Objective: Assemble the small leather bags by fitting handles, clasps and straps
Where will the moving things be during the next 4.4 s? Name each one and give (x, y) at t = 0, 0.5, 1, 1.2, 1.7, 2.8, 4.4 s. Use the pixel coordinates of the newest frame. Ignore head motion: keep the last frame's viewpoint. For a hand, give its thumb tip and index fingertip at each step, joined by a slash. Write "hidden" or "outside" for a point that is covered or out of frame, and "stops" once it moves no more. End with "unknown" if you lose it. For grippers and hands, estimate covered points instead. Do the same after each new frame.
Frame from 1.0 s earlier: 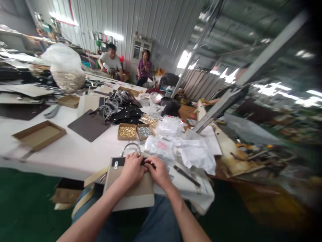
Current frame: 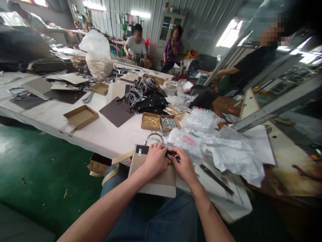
black long-handled pliers: (216, 179) (216, 179) (216, 179) (216, 179) (212, 173) (181, 154) (179, 148)
small metal snips: (174, 155) (173, 155) (175, 153) (179, 155) (180, 161) hidden hidden
right hand: (170, 155)/(169, 153) (171, 155)/(167, 154) (171, 156)/(168, 149) (178, 156)/(174, 150) (208, 173)/(209, 171) (183, 142)/(179, 156) (181, 131)/(182, 146)

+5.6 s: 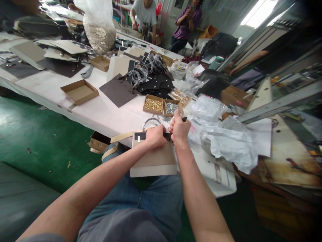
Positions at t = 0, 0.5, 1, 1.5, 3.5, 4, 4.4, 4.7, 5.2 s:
black long-handled pliers: (177, 128) (177, 131) (181, 131) (188, 141) (169, 131) (179, 139) (174, 136) (173, 132) (175, 132)
right hand: (178, 107)/(176, 122) (181, 116)/(176, 131) (189, 116)/(184, 132) (198, 128)/(189, 143) (168, 108)/(174, 120) (190, 124)/(183, 141) (182, 120)/(177, 136) (179, 117)/(175, 134) (180, 112)/(177, 129)

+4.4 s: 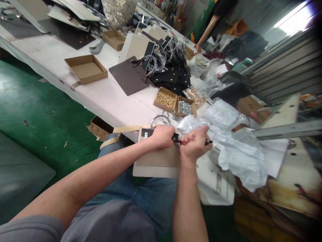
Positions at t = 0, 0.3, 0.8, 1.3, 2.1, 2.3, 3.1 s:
beige bag panel with black trim and ring handle: (157, 154) (158, 153) (160, 153) (158, 154) (158, 154) (160, 155) (167, 156)
black long-handled pliers: (192, 142) (193, 138) (194, 137) (191, 134) (196, 138) (198, 144) (218, 172)
left hand: (171, 141)/(173, 136) (172, 142)/(173, 135) (171, 141)/(174, 134) (170, 140)/(172, 136) (172, 141)/(173, 135) (174, 144)/(175, 133) (172, 148)/(174, 132)
right hand: (208, 125)/(194, 142) (206, 121)/(193, 139) (207, 116)/(196, 134) (200, 115)/(191, 132) (206, 121)/(193, 137) (212, 120)/(207, 136) (194, 147)/(199, 140)

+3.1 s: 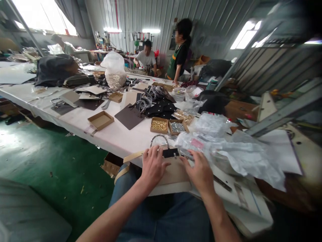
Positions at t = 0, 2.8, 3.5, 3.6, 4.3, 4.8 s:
beige bag panel with black trim and ring handle: (168, 171) (170, 161) stops
long beige strap: (129, 159) (129, 159) (129, 159) (127, 160) (119, 180) (107, 189)
black long-handled pliers: (211, 175) (200, 179) stops
left hand: (168, 162)/(165, 149) outside (141, 238)/(127, 241) (123, 208)/(115, 224) (77, 180)/(90, 174) (51, 176)/(62, 179)

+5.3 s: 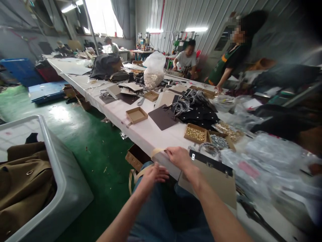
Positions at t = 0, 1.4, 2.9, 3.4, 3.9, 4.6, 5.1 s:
long beige strap: (153, 156) (116, 154) (145, 158) (146, 163) (173, 190) (190, 207) (194, 198)
left hand: (154, 162)/(162, 169) (118, 143)/(121, 141) (140, 184)/(140, 181) (144, 179)/(152, 190) (148, 201)/(147, 207) (205, 215)/(198, 222) (219, 213)/(222, 216)
right hand: (167, 151)/(167, 155) (135, 158)/(131, 147) (146, 137)/(144, 141) (149, 152)/(143, 154) (196, 171)/(184, 173) (206, 216)/(198, 207) (212, 201)/(199, 215)

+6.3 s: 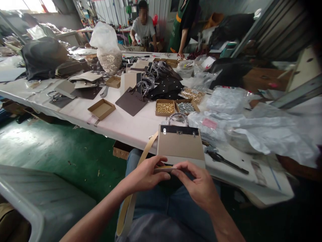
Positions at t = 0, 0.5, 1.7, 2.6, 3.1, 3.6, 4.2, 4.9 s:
long beige strap: (164, 169) (166, 165) (162, 167) (162, 167) (160, 169) (157, 168) (154, 156) (152, 145)
left hand: (170, 176)/(170, 164) (170, 168)/(156, 177) (174, 129)/(168, 135) (174, 131)/(167, 137) (173, 130)/(166, 137) (173, 131)/(166, 138) (176, 133)/(169, 138) (176, 143)/(177, 144)
right hand: (174, 169)/(172, 170) (177, 164)/(177, 167) (183, 131)/(187, 125) (183, 132)/(188, 128) (179, 130)/(183, 129) (180, 129)/(179, 125) (177, 132)/(176, 127) (179, 134)/(177, 128)

